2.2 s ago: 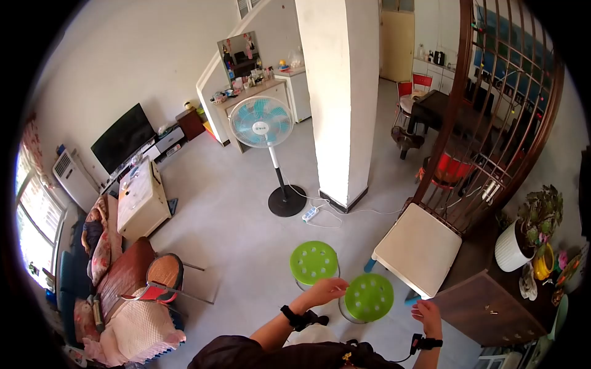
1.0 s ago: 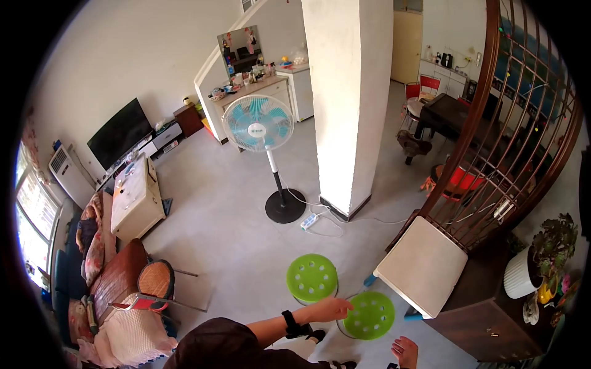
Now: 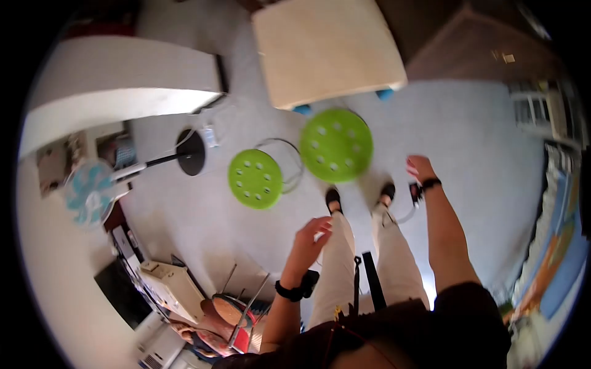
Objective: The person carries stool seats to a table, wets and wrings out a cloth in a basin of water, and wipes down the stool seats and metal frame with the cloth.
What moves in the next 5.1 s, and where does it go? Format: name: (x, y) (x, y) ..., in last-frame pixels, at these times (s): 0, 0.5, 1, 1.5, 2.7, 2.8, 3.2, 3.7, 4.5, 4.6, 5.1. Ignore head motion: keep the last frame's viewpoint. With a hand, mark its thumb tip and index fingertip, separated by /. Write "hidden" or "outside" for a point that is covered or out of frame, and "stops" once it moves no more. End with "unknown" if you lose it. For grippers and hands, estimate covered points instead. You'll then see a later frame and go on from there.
green stool with metal frame: (336, 145) (336, 145) (331, 151) (366, 161) (398, 214) (400, 213) (408, 216) (456, 240) (512, 286) (512, 283) (540, 252)
green stool with metal frame: (256, 178) (256, 178) (256, 178) (256, 178) (256, 178) (257, 177) (252, 176) (315, 167) (559, 214) (568, 212) hidden
left hand: (329, 230)/(331, 216) (335, 230)/(335, 218) (327, 232)/(326, 221) (322, 241)/(322, 229) (262, 194)/(271, 193) (264, 193)/(272, 188) (264, 190)/(267, 188) (305, 186)/(307, 184) (554, 200)/(552, 182) (567, 192)/(564, 178) unknown
right hand: (409, 155)/(408, 156) (380, 141)/(381, 144) (355, 142)/(357, 147) (387, 161)/(388, 163) (435, 245)/(435, 236) (436, 244)/(435, 236) (438, 243)/(437, 236) (479, 268)/(473, 261) (510, 312)/(506, 307) (512, 310)/(507, 305) (541, 275)/(538, 270)

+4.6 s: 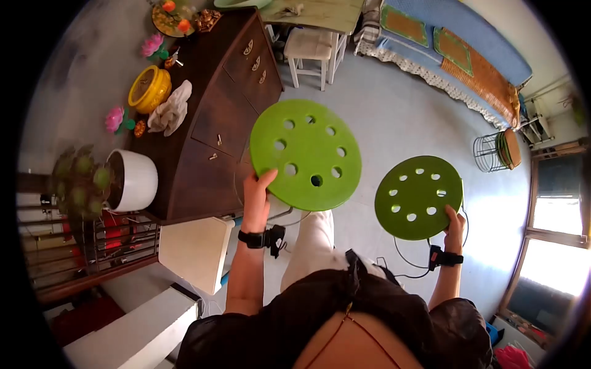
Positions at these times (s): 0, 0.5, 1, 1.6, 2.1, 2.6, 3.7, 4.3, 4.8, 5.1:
green stool with metal frame: (418, 197) (419, 125) (408, 70) (396, 78) (384, 92) (383, 116) (359, 48) stops
green stool with metal frame: (306, 155) (329, 29) outside outside stops
gray cleaning cloth: (292, 11) (292, 11) (292, 11) (292, 11) (292, 11) (292, 11) (292, 11) (279, 32) (245, 3) (246, 29)
left hand: (274, 169)/(272, 159) (290, 21)/(294, 26) outside outside outside outside (288, 3)/(288, 6) (285, 32)/(286, 24) outside (242, 20)/(240, 21)
right hand: (450, 204)/(444, 207) (444, 132)/(438, 135) (429, 67)/(425, 74) (412, 71)/(411, 77) (397, 87)/(395, 91) (398, 113)/(393, 118) outside outside outside outside

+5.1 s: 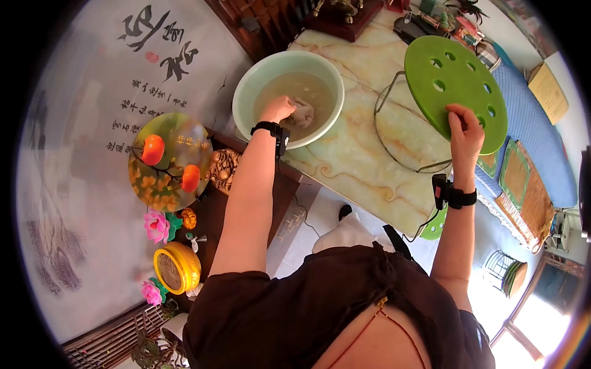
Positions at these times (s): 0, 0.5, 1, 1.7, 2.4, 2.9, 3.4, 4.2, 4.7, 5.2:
gray cleaning cloth: (298, 113) (306, 126) (282, 91) (364, 90) (424, 78) (397, 148) (341, 100) (301, 89) (334, 80) (442, 83)
left hand: (296, 106)/(290, 98) (300, 118)/(303, 110) (266, 87)/(274, 73) (360, 91)/(365, 69) (410, 36)/(418, 39) (403, 141)/(400, 129) (339, 84)/(330, 79) (283, 70)/(292, 68) (319, 54)/(329, 47) (449, 74)/(444, 47)
right hand: (453, 111)/(451, 105) (452, 113)/(451, 107) (440, 108)/(438, 100) (384, 72)/(362, 72) (466, 75)/(441, 69) (402, 120)/(384, 125) (327, 77)/(316, 79) (302, 72)/(294, 76) (364, 76)/(353, 79) (498, 113)/(494, 101)

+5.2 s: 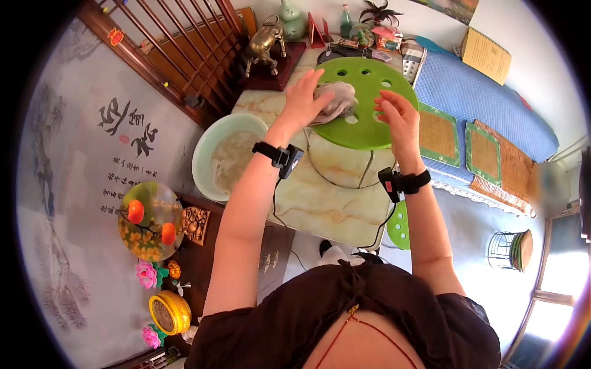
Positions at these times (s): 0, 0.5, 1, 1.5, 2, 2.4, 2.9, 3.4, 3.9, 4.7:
green stool with metal frame: (364, 102) (357, 101) (356, 106) (361, 106) (354, 109) (358, 121) stops
gray cleaning cloth: (334, 101) (372, 112) (387, 92) (353, 74) (392, 134) (318, 103) (383, 153) (354, 131) (368, 127) (410, 121)
left hand: (329, 90)/(320, 69) (366, 113)/(370, 103) (397, 93)/(395, 83) (363, 65)/(362, 57) (380, 147)/(396, 142) (316, 111)/(324, 96) (368, 164)/(389, 152) (354, 147)/(355, 129) (360, 120)/(375, 115) (411, 118)/(423, 116)
right hand: (384, 99)/(380, 91) (390, 109)/(387, 103) (388, 112)/(388, 105) (394, 113)/(392, 105) (418, 109)/(419, 101) (405, 135)/(407, 124) (403, 150)/(406, 139) (398, 150)/(397, 141) stops

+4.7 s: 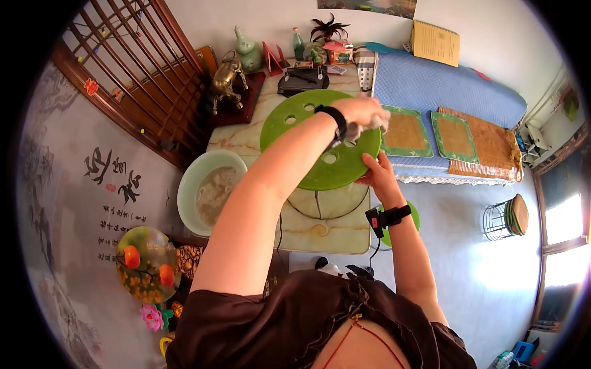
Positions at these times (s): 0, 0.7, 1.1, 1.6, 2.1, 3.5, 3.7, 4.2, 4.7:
gray cleaning cloth: (369, 124) (311, 149) (325, 164) (275, 164) (276, 169) (276, 190) (256, 148) (264, 172) (258, 129)
left hand: (369, 120)/(380, 116) (314, 148)/(304, 140) (322, 174)/(312, 161) (268, 169)/(265, 164) (257, 151)/(261, 149) (257, 152)/(260, 150) (240, 129)/(249, 132) (260, 162)/(261, 156) (249, 117)/(254, 114)
right hand: (365, 151)/(362, 145) (364, 151)/(359, 147) (362, 151)/(359, 146) (363, 150)/(358, 147) (364, 149)/(358, 145) (364, 142)/(365, 132) (365, 142)/(365, 133) (350, 171)/(354, 167) (345, 171)/(342, 162)

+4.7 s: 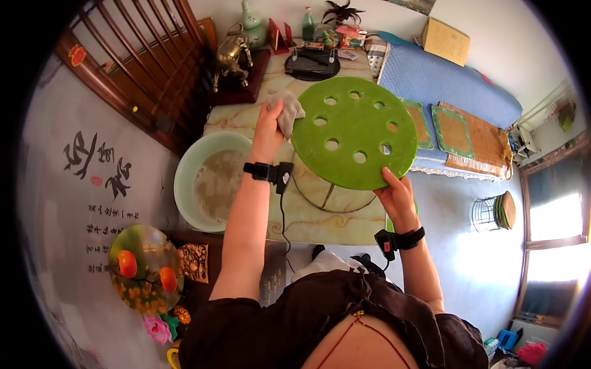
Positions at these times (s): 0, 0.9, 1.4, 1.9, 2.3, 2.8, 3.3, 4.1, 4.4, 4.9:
green stool with metal frame: (354, 133) (354, 150) (352, 142) (361, 129) (364, 148) (353, 180) (337, 180) (384, 189) (381, 190) (370, 187)
gray cleaning cloth: (287, 111) (301, 102) (290, 118) (298, 102) (325, 127) (330, 170) (384, 179) (406, 203) (431, 188) (408, 184)
left hand: (279, 96)/(282, 93) (313, 98)/(318, 87) (299, 109)/(302, 103) (308, 103)/(306, 74) (328, 142)/(339, 106) (328, 182)/(340, 155) (387, 189)/(403, 179) (406, 180)/(405, 173) (445, 217)/(468, 191) (368, 170)/(362, 165)
right hand: (386, 166)/(379, 156) (412, 164)/(401, 157) (407, 151)/(402, 144) (411, 152)/(409, 140) (391, 174)/(391, 165) (388, 191)/(388, 174) (390, 195)/(391, 176) (421, 195)/(425, 174) (454, 209)/(445, 187) (411, 181)/(412, 166)

